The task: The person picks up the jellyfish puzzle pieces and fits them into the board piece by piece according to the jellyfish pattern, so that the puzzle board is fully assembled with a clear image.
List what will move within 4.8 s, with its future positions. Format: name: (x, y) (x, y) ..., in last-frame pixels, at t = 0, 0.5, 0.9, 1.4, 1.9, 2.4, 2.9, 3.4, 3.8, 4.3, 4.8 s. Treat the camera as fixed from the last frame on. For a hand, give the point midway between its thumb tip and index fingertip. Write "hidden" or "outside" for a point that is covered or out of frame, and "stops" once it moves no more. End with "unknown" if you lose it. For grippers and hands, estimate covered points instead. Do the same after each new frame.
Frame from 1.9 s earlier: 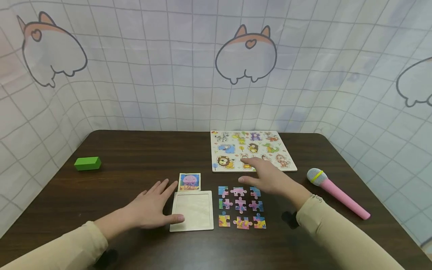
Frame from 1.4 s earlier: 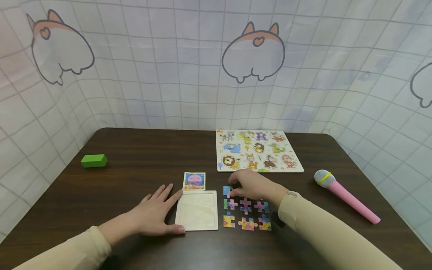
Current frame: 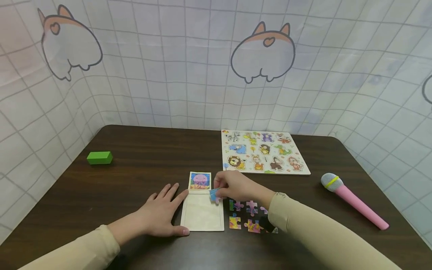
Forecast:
blue and pink corner puzzle piece: (215, 196) (197, 199) (191, 200) stops
pink jellyfish-head puzzle piece: (250, 194) (250, 194) (250, 194) (250, 194) (250, 194) (250, 194) (250, 194) (249, 194) (249, 193) (232, 189) (204, 199)
right hand: (216, 190) (199, 194) (194, 195) (198, 198) (198, 199) (211, 191) (245, 185) (249, 190) (249, 190) (232, 184) (207, 194)

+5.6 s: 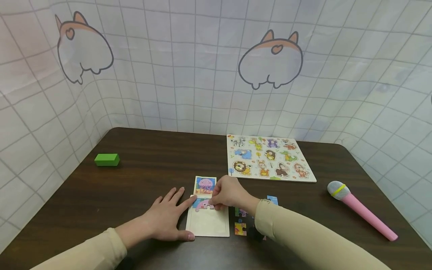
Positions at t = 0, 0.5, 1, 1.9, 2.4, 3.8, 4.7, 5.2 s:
blue corner puzzle piece with pink tab: (272, 200) (272, 200) (272, 200) (273, 200) (273, 200) (264, 190) (222, 202) (219, 205)
right hand: (211, 201) (210, 200) (216, 201) (240, 193) (270, 197) (261, 187) (222, 198) (221, 200)

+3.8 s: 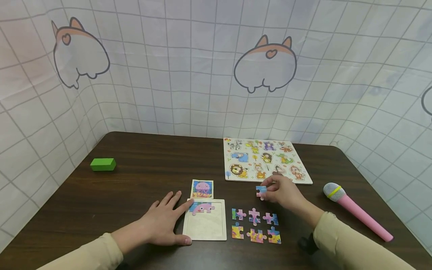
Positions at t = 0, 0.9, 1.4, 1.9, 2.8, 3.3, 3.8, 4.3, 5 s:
blue corner puzzle piece with pink tab: (261, 192) (219, 206) (216, 208) stops
right hand: (258, 190) (219, 201) (218, 203) (219, 203) (216, 207) (216, 207) (230, 198) (237, 209) (237, 210)

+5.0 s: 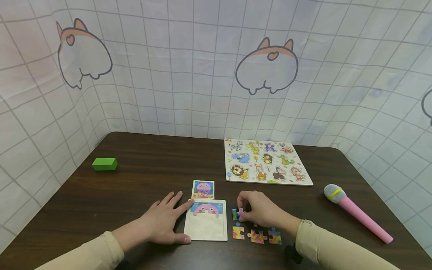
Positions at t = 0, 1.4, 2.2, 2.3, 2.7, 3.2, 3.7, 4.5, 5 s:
green, blue and pink edge puzzle piece: (238, 214) (196, 217) stops
right hand: (238, 211) (199, 211) (198, 212) (198, 212) (199, 212) stops

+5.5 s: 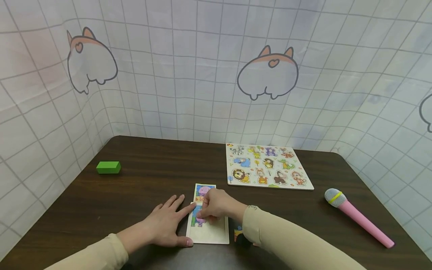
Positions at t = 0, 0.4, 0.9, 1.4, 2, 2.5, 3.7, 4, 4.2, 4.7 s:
pink and purple tentacle puzzle piece: hidden (256, 221) (256, 221) (256, 219) (253, 213) (237, 210) (208, 222) stops
right hand: (202, 213) (210, 204) (250, 202) (253, 214) (249, 211) (236, 206) (209, 217) stops

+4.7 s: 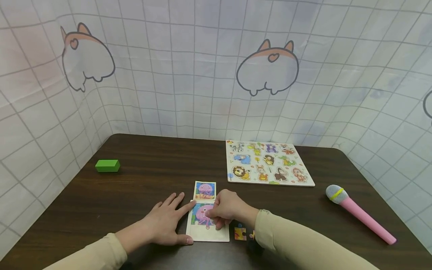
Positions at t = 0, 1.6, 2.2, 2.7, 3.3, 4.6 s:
blue and purple edge puzzle piece: (274, 221) (274, 221) (274, 221) (274, 221) (274, 221) (262, 211)
right hand: (210, 214) (210, 221) (212, 223) (222, 210) (260, 207) (263, 207)

